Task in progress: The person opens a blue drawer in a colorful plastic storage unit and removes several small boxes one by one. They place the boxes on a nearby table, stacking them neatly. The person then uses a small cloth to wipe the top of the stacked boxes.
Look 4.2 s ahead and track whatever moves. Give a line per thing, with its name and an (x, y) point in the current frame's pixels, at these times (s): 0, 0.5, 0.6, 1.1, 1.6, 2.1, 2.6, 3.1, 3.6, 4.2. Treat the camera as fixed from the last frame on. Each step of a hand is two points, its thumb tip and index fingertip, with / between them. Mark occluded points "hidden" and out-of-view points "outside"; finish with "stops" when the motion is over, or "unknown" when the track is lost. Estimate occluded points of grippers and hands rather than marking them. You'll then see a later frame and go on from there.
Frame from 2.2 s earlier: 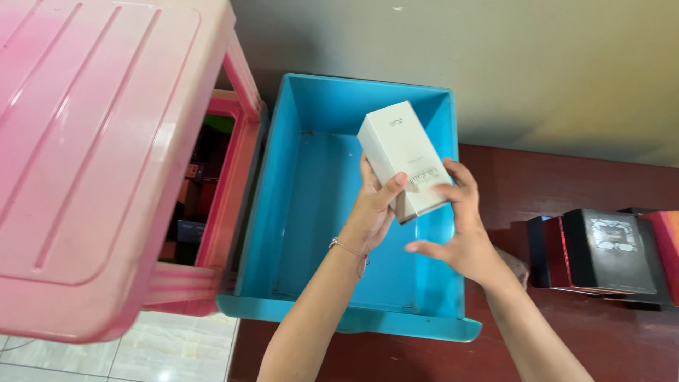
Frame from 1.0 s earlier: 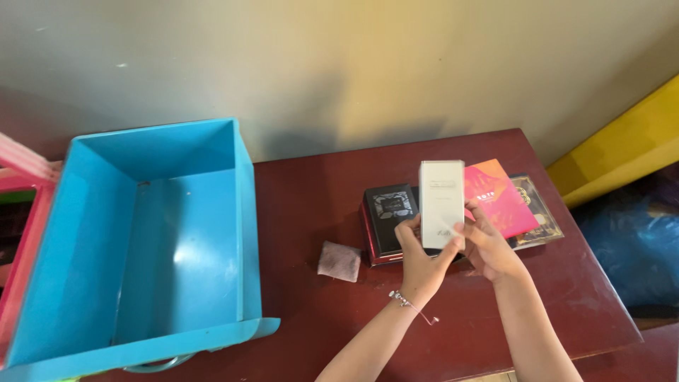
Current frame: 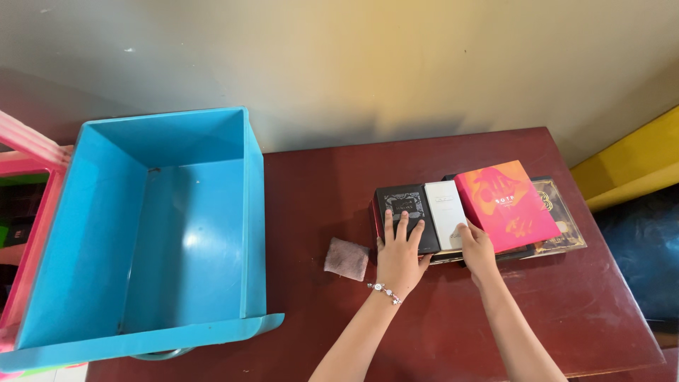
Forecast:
white perfume box: (446, 214) (449, 212) (449, 212) (449, 211) (443, 209) (438, 199) (436, 191) (435, 181) stops
pink and orange box: (507, 206) (505, 204) (505, 204) (502, 211) (497, 212) (490, 204) (489, 194) stops
black box with silver ornament: (405, 218) (406, 217) (408, 217) (407, 217) (403, 215) (397, 205) (397, 195) (395, 189) stops
gold and black emblem box: (556, 215) (556, 215) (556, 215) (556, 215) (556, 215) (556, 215) (556, 215) (547, 208) (545, 206) (548, 197)
left hand: (430, 256)/(421, 221) (417, 251)/(365, 219) (417, 254)/(365, 221) (421, 260)/(376, 218) (400, 263)/(365, 222) (383, 251)/(361, 212) (390, 242)/(356, 210) (448, 263)/(410, 249) (447, 256)/(417, 241) (379, 268)/(363, 240)
right hand: (463, 225)/(457, 218) (523, 220)/(551, 211) (524, 229)/(552, 219) (517, 237)/(545, 225) (511, 238)/(537, 225) (506, 230)/(531, 216) (510, 223)/(540, 210) (531, 236)/(572, 230) (541, 228)/(579, 223) (428, 247)/(446, 228)

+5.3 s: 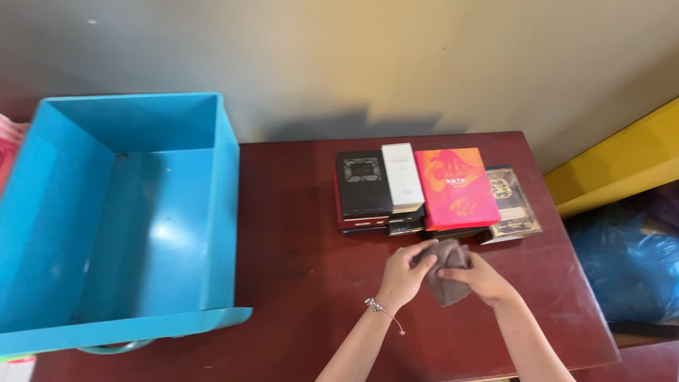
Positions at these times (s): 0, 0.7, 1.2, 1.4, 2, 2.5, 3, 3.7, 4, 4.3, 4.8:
pink and orange box: (457, 188) (462, 198) (468, 210) (481, 221) (492, 225) (491, 220) (485, 218) (490, 215) (490, 214) (488, 212) (485, 211)
small gray-brown cloth: (447, 272) (511, 222) (521, 236) (561, 198) (520, 176) (533, 161) (519, 170) (513, 183) (499, 207) (498, 203) (494, 213)
left hand: (434, 259)/(433, 243) (447, 224)/(434, 223) (459, 229)/(442, 216) (467, 244)/(443, 215) (477, 255)/(453, 216) (479, 254)/(455, 214) (466, 250)/(447, 211) (468, 248)/(446, 207) stops
right hand: (442, 274)/(438, 261) (501, 217)/(500, 211) (506, 234)/(501, 225) (526, 209)/(545, 190) (500, 199)/(508, 171) (510, 186)/(521, 160) (507, 196)/(508, 169) (501, 212)/(500, 185) (491, 231)/(485, 202) (483, 234)/(481, 204) (477, 242)/(475, 212)

